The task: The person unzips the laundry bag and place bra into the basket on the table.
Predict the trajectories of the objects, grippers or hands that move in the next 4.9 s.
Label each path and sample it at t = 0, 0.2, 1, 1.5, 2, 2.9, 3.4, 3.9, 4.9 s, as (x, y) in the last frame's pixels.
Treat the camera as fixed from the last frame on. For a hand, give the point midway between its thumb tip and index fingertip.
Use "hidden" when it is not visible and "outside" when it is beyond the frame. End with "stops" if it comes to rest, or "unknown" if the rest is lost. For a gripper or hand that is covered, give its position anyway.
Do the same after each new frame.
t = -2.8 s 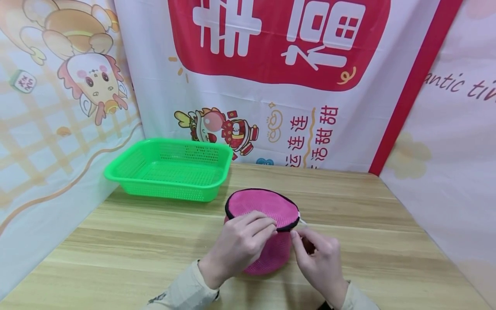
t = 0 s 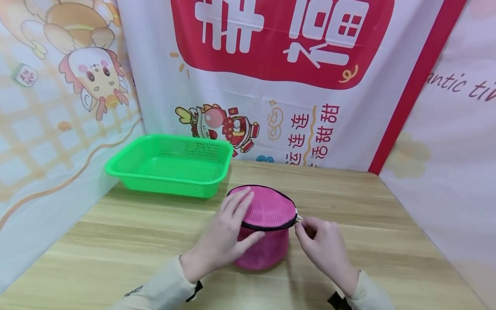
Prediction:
left hand: (256, 213) (240, 208) (231, 203) (233, 204) (234, 204) (231, 203) (228, 212) stops
right hand: (293, 229) (295, 225) (264, 216) (255, 217) (253, 219) (261, 212) (270, 203) (290, 187) (320, 186)

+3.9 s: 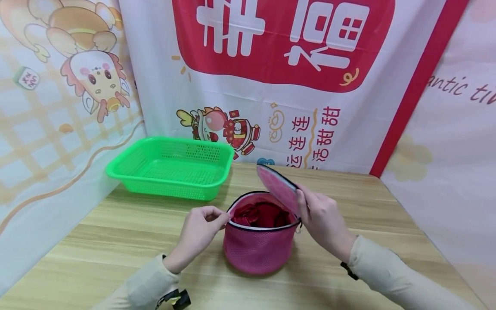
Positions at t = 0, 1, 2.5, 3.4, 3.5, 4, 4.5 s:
left hand: (226, 217) (228, 218) (232, 217) (230, 217) (230, 216) (231, 209) (255, 201)
right hand: (292, 190) (322, 189) (338, 223) (290, 232) stops

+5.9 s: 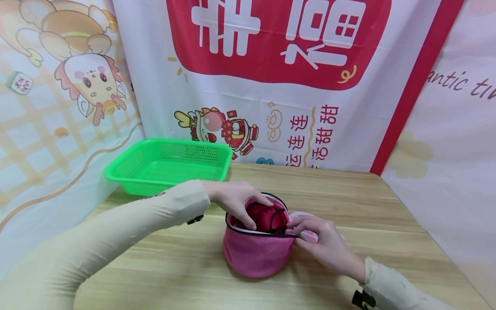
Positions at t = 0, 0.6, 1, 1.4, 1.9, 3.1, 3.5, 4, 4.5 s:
dark red bra: (266, 218) (266, 220) (266, 222) (265, 221) (258, 217) (254, 188) (252, 180) (245, 164) (235, 149)
left hand: (262, 217) (268, 222) (267, 228) (259, 221) (253, 207) (252, 161) (245, 154) (234, 145) (223, 136)

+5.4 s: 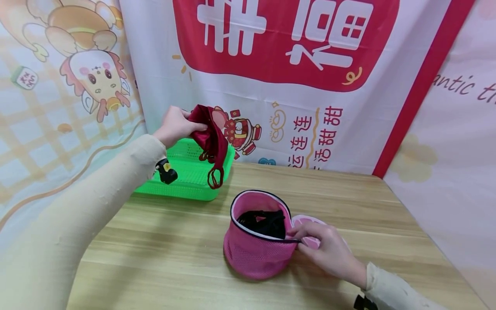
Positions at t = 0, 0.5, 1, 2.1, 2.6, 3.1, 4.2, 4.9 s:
dark red bra: (211, 136) (201, 134) (200, 134) (187, 139) (184, 150) (173, 155) (164, 161) (170, 163)
left hand: (201, 125) (189, 124) (185, 124) (174, 128) (171, 139) (157, 141) (142, 151) (150, 155)

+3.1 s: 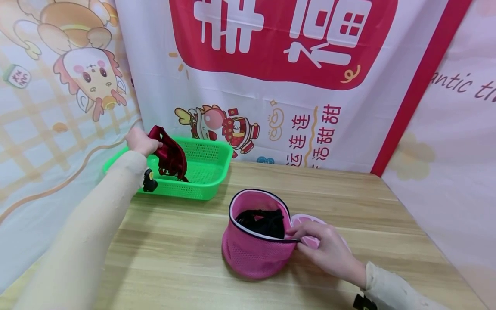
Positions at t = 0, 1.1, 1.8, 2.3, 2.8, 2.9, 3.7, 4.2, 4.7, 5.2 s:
dark red bra: (170, 155) (161, 161) (167, 163) stops
left hand: (154, 141) (138, 151) (147, 155) (161, 155) (183, 152) (188, 151) (237, 169) (255, 194) (261, 217) (268, 228)

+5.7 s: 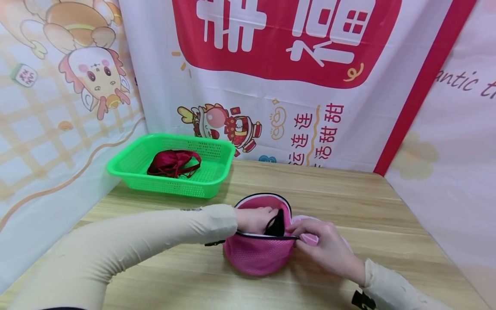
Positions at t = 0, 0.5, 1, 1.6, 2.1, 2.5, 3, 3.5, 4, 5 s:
black bra: (274, 225) (274, 226) (275, 228) (273, 228) (273, 223) (271, 219) (267, 216) (264, 212) (264, 208) (263, 199)
left hand: (273, 224) (273, 229) (269, 234) (268, 235) (265, 228) (265, 225) (264, 222) (270, 210) (271, 203) (273, 187)

